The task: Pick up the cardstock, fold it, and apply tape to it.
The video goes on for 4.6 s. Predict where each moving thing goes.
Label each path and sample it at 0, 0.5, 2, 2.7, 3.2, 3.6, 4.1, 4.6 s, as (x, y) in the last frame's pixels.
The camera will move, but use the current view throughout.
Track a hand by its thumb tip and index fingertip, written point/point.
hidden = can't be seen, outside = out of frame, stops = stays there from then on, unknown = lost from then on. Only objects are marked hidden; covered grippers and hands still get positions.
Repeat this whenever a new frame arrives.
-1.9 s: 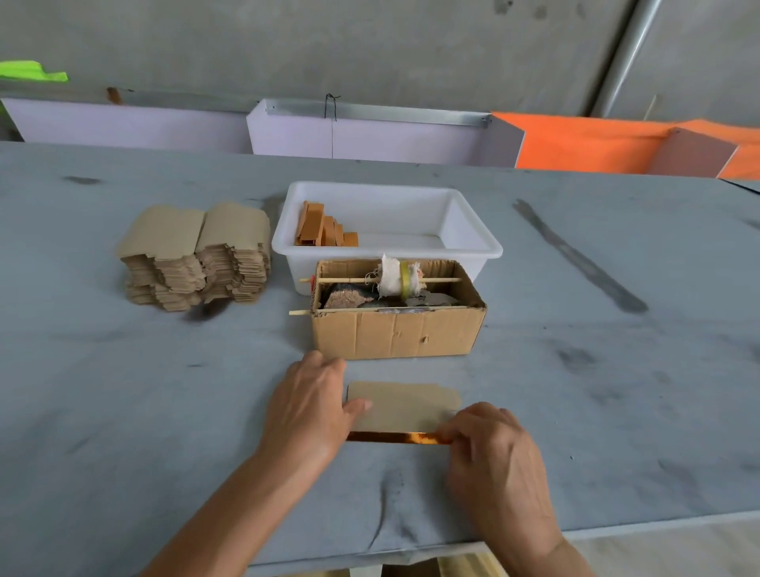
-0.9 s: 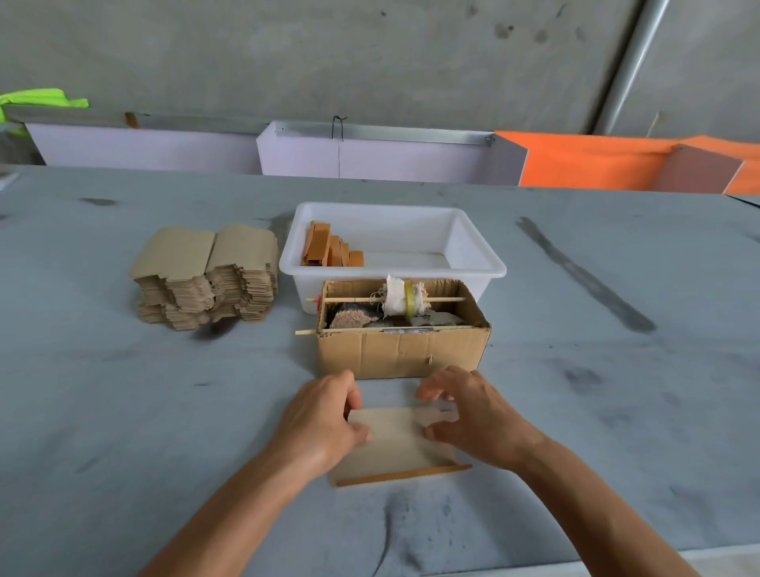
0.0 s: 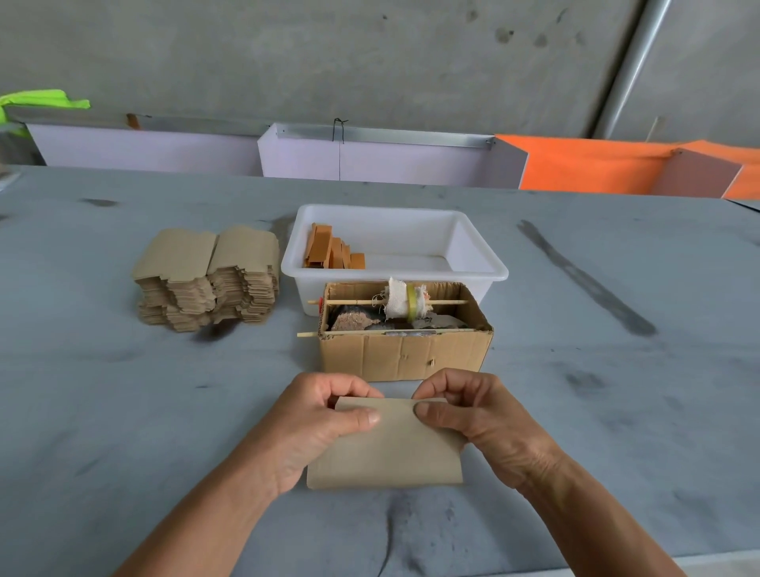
gold and brown cardstock: (386, 444) (380, 449) (377, 453) (375, 452) (372, 445) (373, 432) (374, 424) (384, 416)
left hand: (379, 421)/(387, 414) (378, 418)/(385, 411) (376, 416)/(374, 421) (359, 418)/(352, 418) (343, 413)/(336, 412) (340, 395)/(340, 400) (336, 394)/(339, 401) (345, 397)/(346, 402)
right hand: (413, 408)/(416, 409) (395, 395)/(406, 409) (384, 416)/(387, 425) (403, 421)/(400, 418) (406, 415)/(408, 416) (409, 403)/(409, 405) (437, 397)/(434, 365) (427, 429)/(418, 424)

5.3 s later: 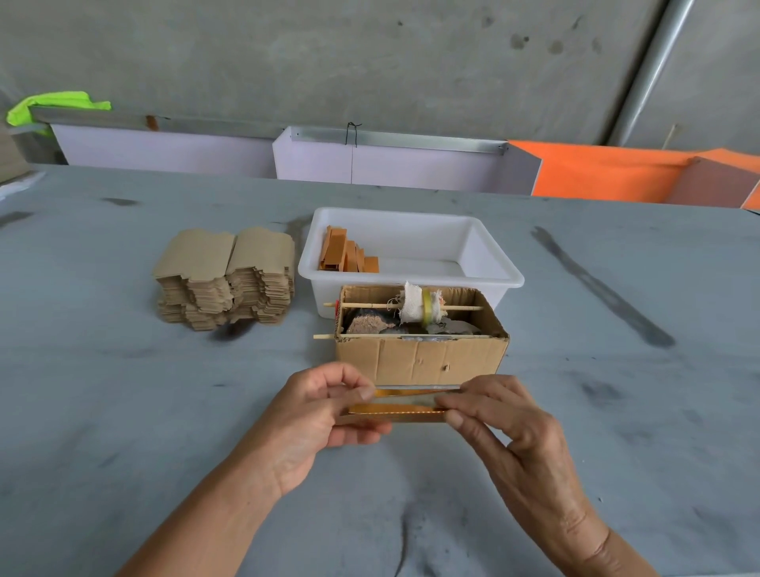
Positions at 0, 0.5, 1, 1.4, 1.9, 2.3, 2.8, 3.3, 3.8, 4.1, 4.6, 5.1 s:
gold and brown cardstock: (400, 407) (409, 412) (408, 409) (409, 408) (424, 407) (436, 385) (427, 401) (436, 398) (416, 446) (424, 435) (418, 438) (421, 442)
left hand: (374, 391)/(373, 396) (384, 399)/(382, 407) (382, 409)/(384, 400) (384, 398)/(405, 391) (386, 405)/(398, 378) (370, 360)/(395, 375) (397, 402)/(399, 403) (399, 413)/(396, 407) (389, 425)/(401, 459) (410, 445)/(422, 436) (398, 447)/(411, 435) (425, 426)/(423, 429)
right hand: (448, 412)/(432, 396) (449, 408)/(442, 405) (457, 410)/(448, 407) (449, 422)/(441, 411) (465, 443)/(466, 401) (471, 417)/(460, 426) (465, 424)/(457, 428) (465, 437)/(459, 431) (455, 463)/(456, 456) (445, 437)/(447, 410) (441, 440)/(451, 395) (451, 442)/(449, 397)

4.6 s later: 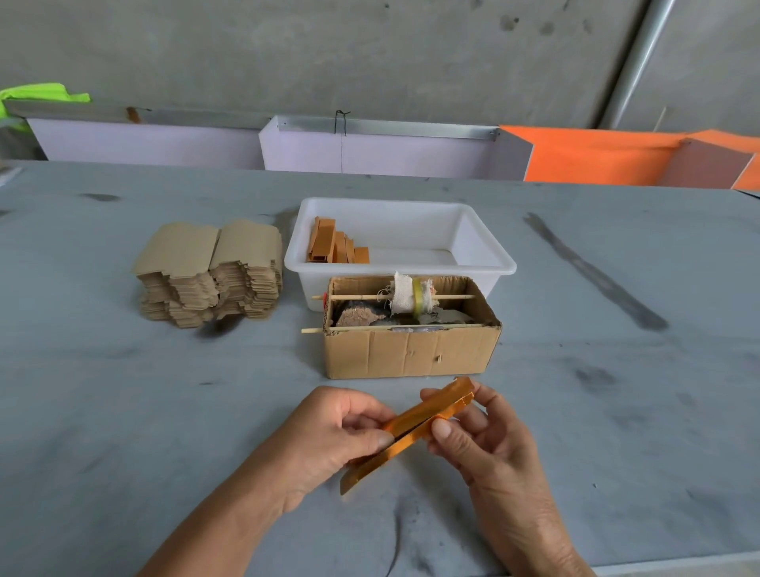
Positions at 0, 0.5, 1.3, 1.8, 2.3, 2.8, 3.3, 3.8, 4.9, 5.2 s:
gold and brown cardstock: (410, 431) (413, 435) (411, 433) (414, 438) (412, 432) (405, 434) (406, 423) (422, 382) (411, 388) (416, 401)
left hand: (390, 440)/(403, 428) (416, 419)/(415, 422) (420, 420)/(413, 420) (418, 416)/(417, 416) (425, 418)/(423, 422) (417, 428)/(414, 426) (417, 414)/(421, 423) (396, 393)/(390, 392) (386, 390)/(384, 374) (386, 408)/(380, 398)
right hand: (433, 433)/(443, 386) (443, 435)/(441, 388) (435, 413)/(428, 386) (445, 410)/(437, 374) (439, 407)/(436, 381) (433, 411)/(435, 385) (435, 394)/(439, 390) (460, 383)/(460, 414) (448, 414)/(458, 404) (450, 413)/(450, 420)

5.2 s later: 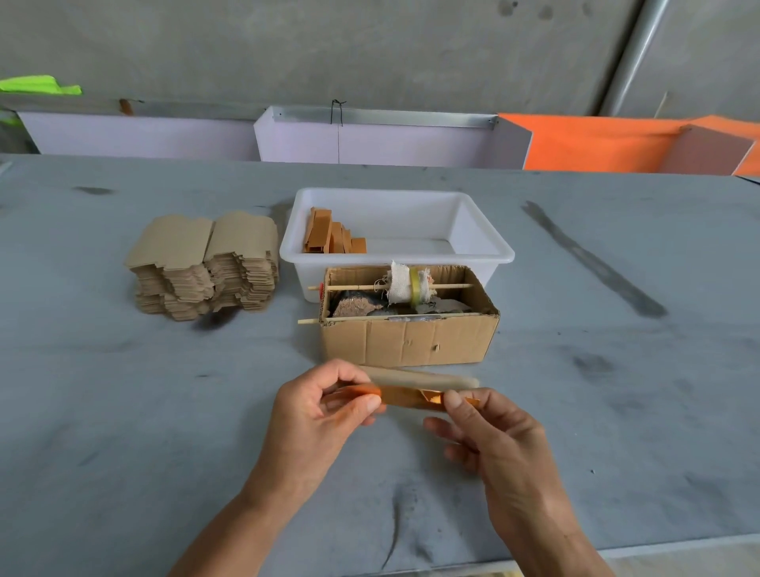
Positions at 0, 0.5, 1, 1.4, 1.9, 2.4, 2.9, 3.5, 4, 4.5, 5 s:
gold and brown cardstock: (413, 390) (393, 416) (396, 426) (406, 415) (408, 415) (408, 425) (406, 437) (401, 426) (404, 437) (415, 426) (410, 392)
left hand: (383, 398)/(376, 387) (365, 380)/(364, 391) (383, 428)/(392, 410) (390, 421)/(396, 403) (407, 416)/(411, 405) (416, 435)/(404, 405) (426, 425)/(421, 422) (412, 415)/(405, 404) (416, 414)/(414, 410) (405, 415)/(404, 408) (389, 412)/(387, 386)
right hand: (447, 402)/(448, 408) (432, 432)/(433, 440) (434, 438)/(437, 441) (446, 420)/(444, 408) (447, 406)/(445, 408) (439, 411)/(447, 386) (434, 404)/(433, 408) (431, 424)/(424, 403) (421, 396)/(424, 398) (433, 381)/(442, 394) (437, 419)/(421, 395)

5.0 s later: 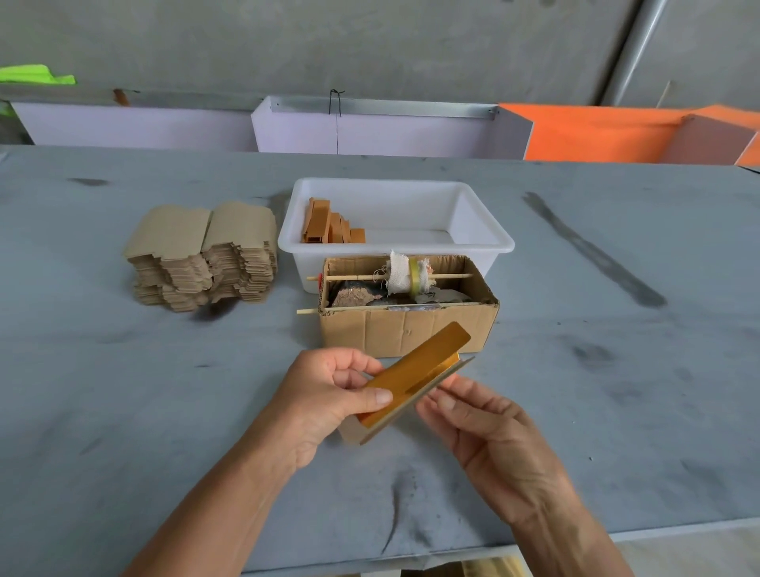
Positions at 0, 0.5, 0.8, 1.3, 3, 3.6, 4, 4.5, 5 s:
gold and brown cardstock: (410, 381) (416, 383) (420, 380) (420, 373) (393, 357) (382, 357) (382, 349) stops
left hand: (388, 401)/(387, 375) (400, 404)/(397, 376) (410, 417)/(401, 385) (392, 388)/(381, 363) (387, 370)/(383, 373) (375, 364)/(371, 365) (376, 356)/(369, 358) (380, 350)/(373, 352) (382, 354)/(373, 353)
right hand: (436, 406)/(420, 384) (422, 393)/(425, 396) (419, 390)/(430, 399) (442, 375)/(442, 386) (412, 368)/(411, 376) (449, 280)/(442, 283) unknown

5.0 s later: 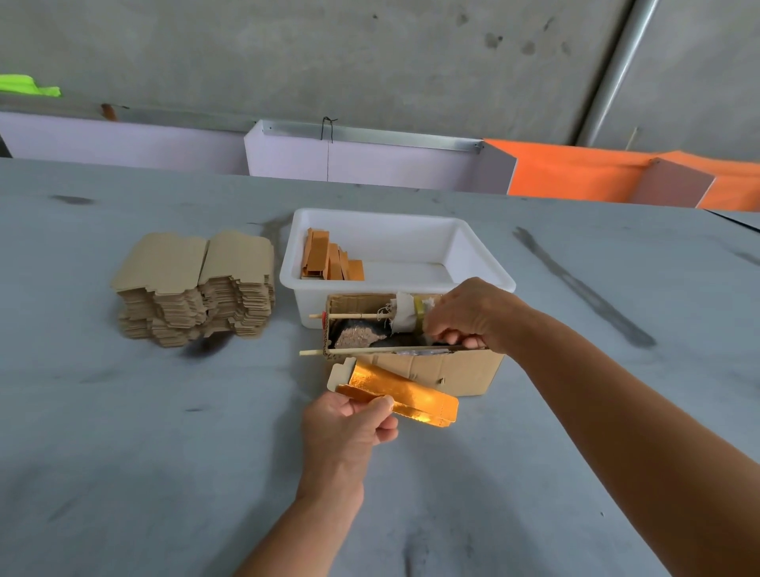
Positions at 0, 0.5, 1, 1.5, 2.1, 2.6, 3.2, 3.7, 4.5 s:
gold and brown cardstock: (394, 393) (397, 394) (398, 393) (402, 379) (403, 378) (401, 379) (400, 378) (394, 389) (383, 403)
left hand: (388, 399)/(380, 399) (392, 398)/(383, 399) (392, 398)/(386, 399) (395, 383)/(388, 384) (396, 382)/(387, 383) (396, 381)/(387, 381) (399, 386)/(391, 388) (391, 401)/(393, 392) (385, 414)/(386, 413)
right hand: (430, 336)/(433, 333) (455, 348)/(452, 332) (458, 339)/(451, 327) (434, 344)/(438, 325) (429, 361)/(444, 368) (426, 368)/(438, 371) (432, 375)/(439, 380) (405, 409)/(413, 404) (391, 424)/(395, 415)

